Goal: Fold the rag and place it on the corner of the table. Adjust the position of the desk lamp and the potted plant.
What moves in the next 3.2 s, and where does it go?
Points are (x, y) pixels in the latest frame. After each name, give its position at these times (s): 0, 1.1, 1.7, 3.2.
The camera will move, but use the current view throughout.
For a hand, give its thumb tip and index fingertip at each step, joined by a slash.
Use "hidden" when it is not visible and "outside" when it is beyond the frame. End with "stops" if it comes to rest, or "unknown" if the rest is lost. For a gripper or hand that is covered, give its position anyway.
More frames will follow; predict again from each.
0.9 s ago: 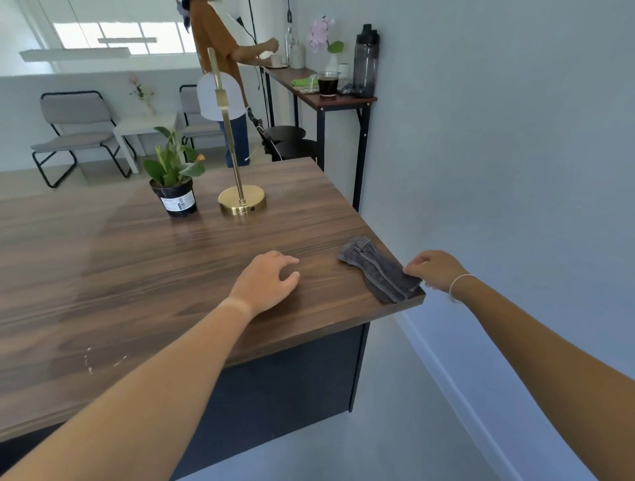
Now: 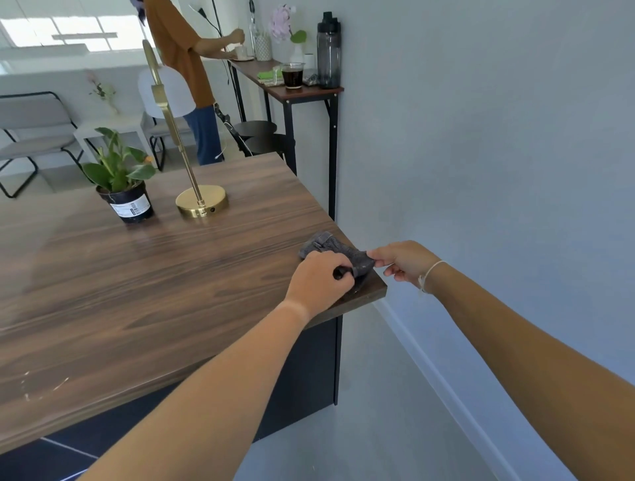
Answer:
dark gray rag: (342, 256) (317, 225) (314, 249) (314, 249)
left hand: (348, 272)/(351, 273) (263, 186)/(268, 195) (216, 234)/(211, 228) (141, 206)/(107, 191)
right hand: (367, 252)/(370, 261) (353, 177)/(349, 178) (300, 211)/(303, 203) (173, 210)/(206, 172)

